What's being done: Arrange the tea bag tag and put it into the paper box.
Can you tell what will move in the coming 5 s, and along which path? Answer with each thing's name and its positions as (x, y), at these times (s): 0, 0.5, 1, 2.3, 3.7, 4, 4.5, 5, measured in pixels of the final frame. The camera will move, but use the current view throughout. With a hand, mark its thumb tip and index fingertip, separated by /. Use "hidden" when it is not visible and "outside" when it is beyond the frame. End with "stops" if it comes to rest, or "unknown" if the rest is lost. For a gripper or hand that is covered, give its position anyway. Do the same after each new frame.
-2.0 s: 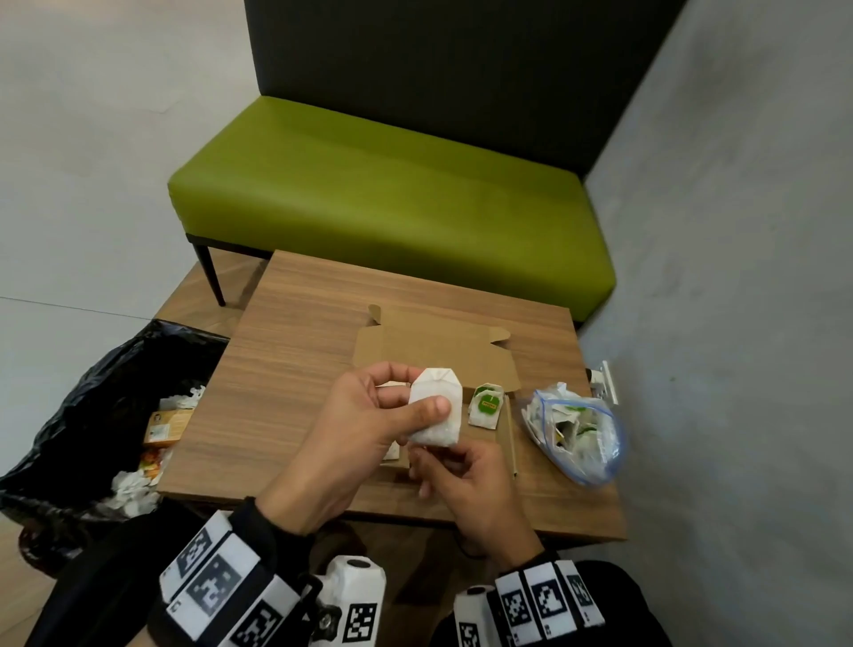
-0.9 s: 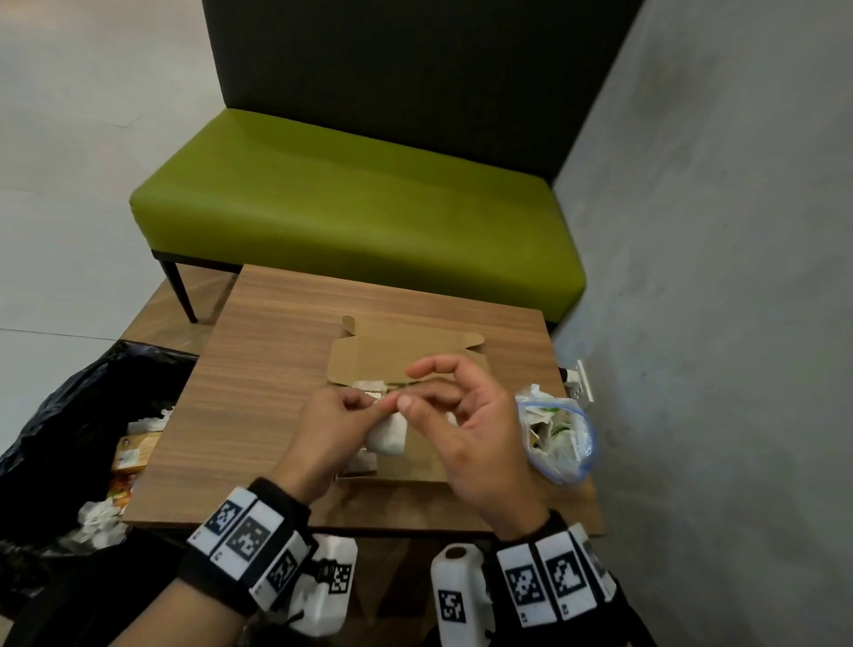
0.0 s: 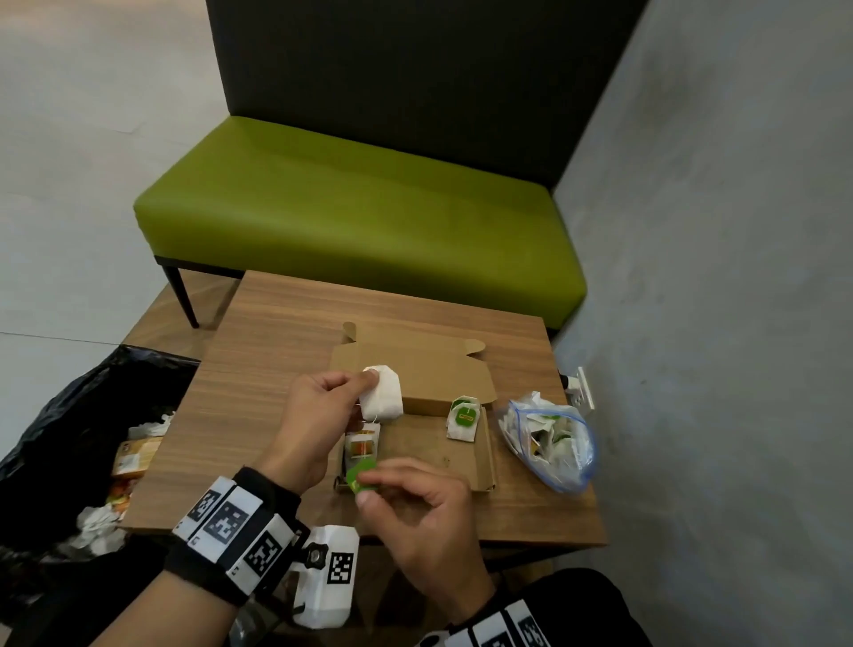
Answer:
white tea bag with green tag: (381, 394) (393, 403) (406, 439) (412, 467) (457, 422) (456, 428) (459, 426) (467, 418)
left hand: (373, 371)/(378, 392) (386, 382)/(397, 396) (405, 415)/(412, 438) (414, 441)/(416, 462) (438, 486)/(435, 455) (434, 493)/(433, 469) (437, 493)/(436, 470) (504, 468)/(511, 449)
right hand: (364, 488)/(357, 474) (402, 476)/(403, 462) (433, 449)/(431, 434) (427, 440)/(421, 423) (471, 412)/(466, 407) (468, 420)/(462, 417) (476, 412)/(471, 411) (577, 446)/(570, 439)

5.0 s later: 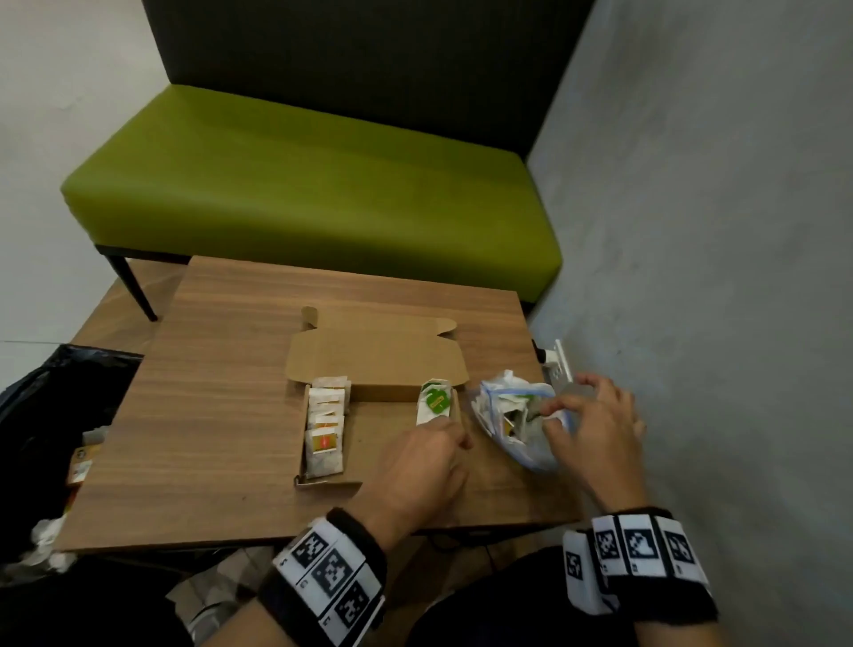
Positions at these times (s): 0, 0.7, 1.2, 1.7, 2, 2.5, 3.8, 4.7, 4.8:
white tea bag with orange tag: hidden hidden (544, 417) (498, 428) (433, 448) (387, 456) (319, 457) stops
left hand: (471, 453)/(478, 432) (497, 447)/(506, 424) (506, 451)/(518, 417) (492, 443)/(490, 418) (425, 433)/(432, 434) (387, 454)/(381, 439) (304, 461)/(296, 456) (442, 449)/(454, 423) (474, 460)/(499, 429)
right hand: (547, 424)/(540, 417) (504, 422)/(526, 417) (547, 422)/(556, 428) (494, 418)/(494, 433) (458, 406)/(459, 412) (394, 438)/(394, 436) (330, 453)/(341, 455) (531, 421)/(530, 411) (546, 424)/(540, 410)

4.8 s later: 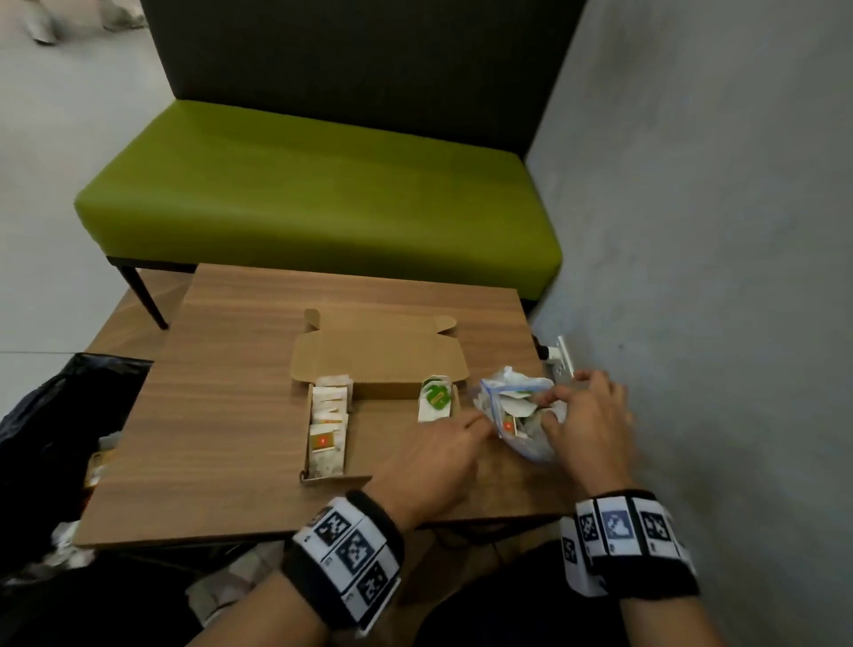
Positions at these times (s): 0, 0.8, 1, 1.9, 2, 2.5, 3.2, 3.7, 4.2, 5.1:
white tea bag with green tag: hidden hidden hidden (569, 362) (564, 366) (401, 387) (335, 385) (375, 399) (364, 418) (396, 430)
white tea bag with green tag: hidden hidden hidden (556, 357) (550, 361) (389, 389) (299, 393) (216, 399) (224, 416) (224, 416)
clear plastic zip bag with blue rim: (517, 414) (506, 397) (505, 393) (522, 394) (522, 396) (513, 394) stops
left hand: (473, 452)/(497, 422) (498, 432)/(500, 413) (497, 437)/(501, 417) (506, 426)/(517, 389) (493, 401)/(499, 374) (402, 398)/(402, 386) (298, 392)/(309, 385) (212, 396)/(215, 399) (384, 444)/(373, 407) (397, 420)/(405, 417)
right hand: (544, 417)/(538, 403) (502, 412)/(510, 380) (517, 398)/(515, 382) (548, 377)/(550, 371) (539, 381)/(537, 371) (393, 405)/(397, 408) (364, 374)/(355, 379) (401, 386)/(394, 398) (383, 408)/(374, 418) (410, 422)/(410, 406)

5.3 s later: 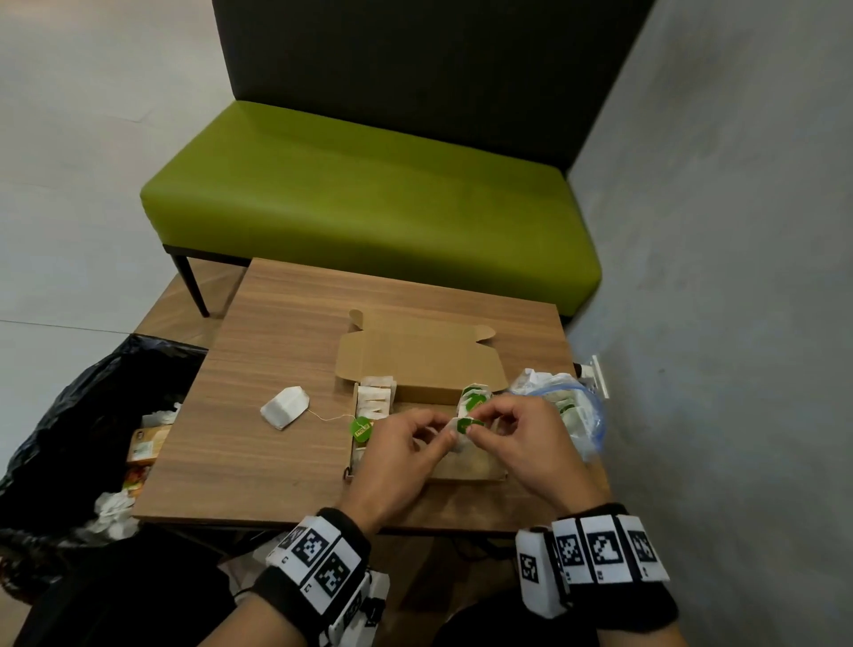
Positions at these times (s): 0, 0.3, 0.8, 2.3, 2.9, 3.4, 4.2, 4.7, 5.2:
white tea bag with green tag: (460, 434) (471, 418) (471, 420) (469, 412) stops
white tea bag with green tag: (284, 407) (284, 407) (284, 407) (321, 400) (398, 468) (409, 415) (418, 448) (424, 448) (422, 454)
left hand: (457, 431)/(464, 424) (444, 468)/(448, 443) (437, 475)/(442, 465) (323, 389)/(321, 387) (408, 445)/(400, 452) (405, 399)/(400, 404) (416, 430)/(420, 438) (424, 429)/(432, 436) (417, 431)/(435, 449)
right hand: (466, 428)/(467, 422) (483, 423)/(484, 412) (485, 406)/(479, 404) (392, 420)/(364, 465) (482, 359)/(390, 395) (400, 474)/(408, 426) (438, 431)/(424, 425) (441, 405)/(444, 396) (441, 435)/(427, 432)

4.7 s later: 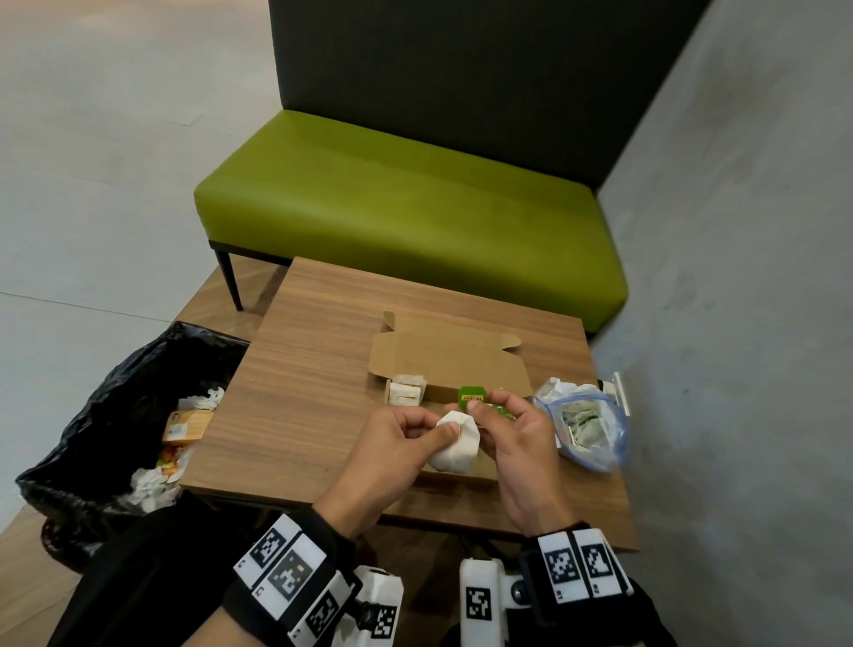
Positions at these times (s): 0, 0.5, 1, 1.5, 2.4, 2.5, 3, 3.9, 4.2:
white tea bag with green tag: (454, 442) (452, 447) (475, 446) (502, 424) (496, 432) (496, 432) (501, 434) (514, 436) (514, 436)
clear plastic zip bag with blue rim: (584, 424) (584, 424) (584, 424) (584, 424) (584, 424) (584, 424) (584, 424) (598, 429) (604, 431)
left hand: (456, 423)/(462, 432) (448, 425)/(464, 444) (473, 437)/(482, 430) (486, 465)/(471, 420) (479, 491)/(480, 459) (477, 493)/(480, 458) (472, 490)/(479, 456) (566, 462)/(573, 439) (575, 470)/(575, 445)
right hand: (472, 404)/(475, 395) (470, 432)/(458, 427) (476, 435)/(474, 423) (518, 415)/(512, 406) (516, 418)/(508, 408) (506, 425)/(505, 417) (502, 427)/(508, 426) (596, 451)/(605, 421) (598, 449)/(614, 418)

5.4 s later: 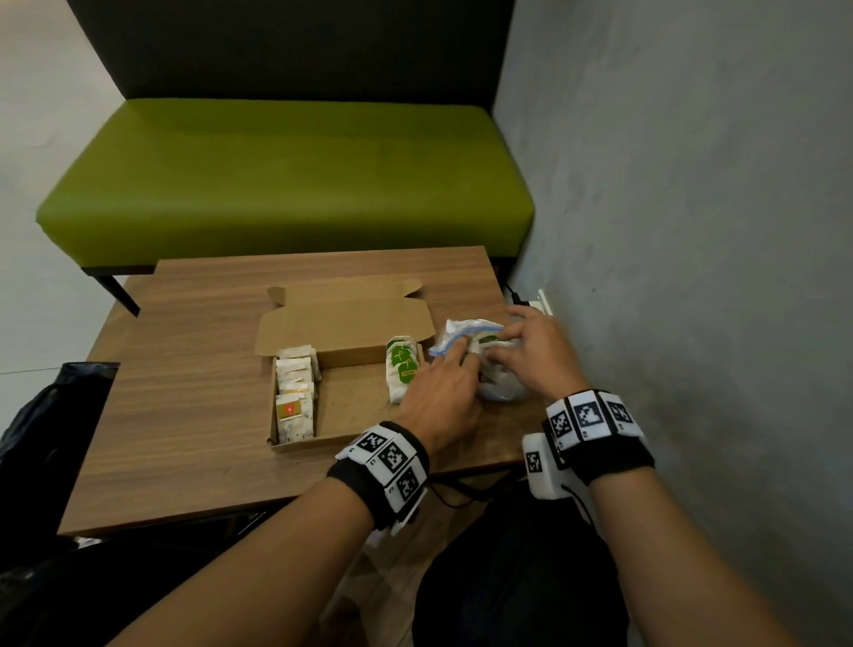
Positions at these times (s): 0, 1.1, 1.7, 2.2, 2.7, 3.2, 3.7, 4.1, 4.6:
white tea bag with green tag: hidden (421, 341) (356, 364) (342, 375) (361, 380) (397, 347) (393, 336) (392, 388) (398, 397)
bunch of white tea bags with green tags: hidden (421, 318) (334, 350) (312, 362) (318, 367) (295, 364) (217, 373) (243, 388) (266, 391)
clear plastic zip bag with blue rim: (484, 356) (447, 351) stops
left hand: (475, 393)/(478, 355) (420, 337)/(432, 330) (341, 365)/(353, 347) (331, 378)/(336, 359) (335, 382)/(335, 362) (299, 371)/(303, 353) (229, 374)/(224, 361) (254, 394)/(250, 379) (271, 400)/(272, 383)
right hand: (484, 351)/(491, 340) (452, 315)/(451, 323) (369, 362)/(386, 339) (352, 368)/(359, 356) (359, 364)/(363, 354) (407, 340)/(412, 323) (399, 330)/(401, 320) (391, 386)/(390, 382) (410, 372)/(408, 369)

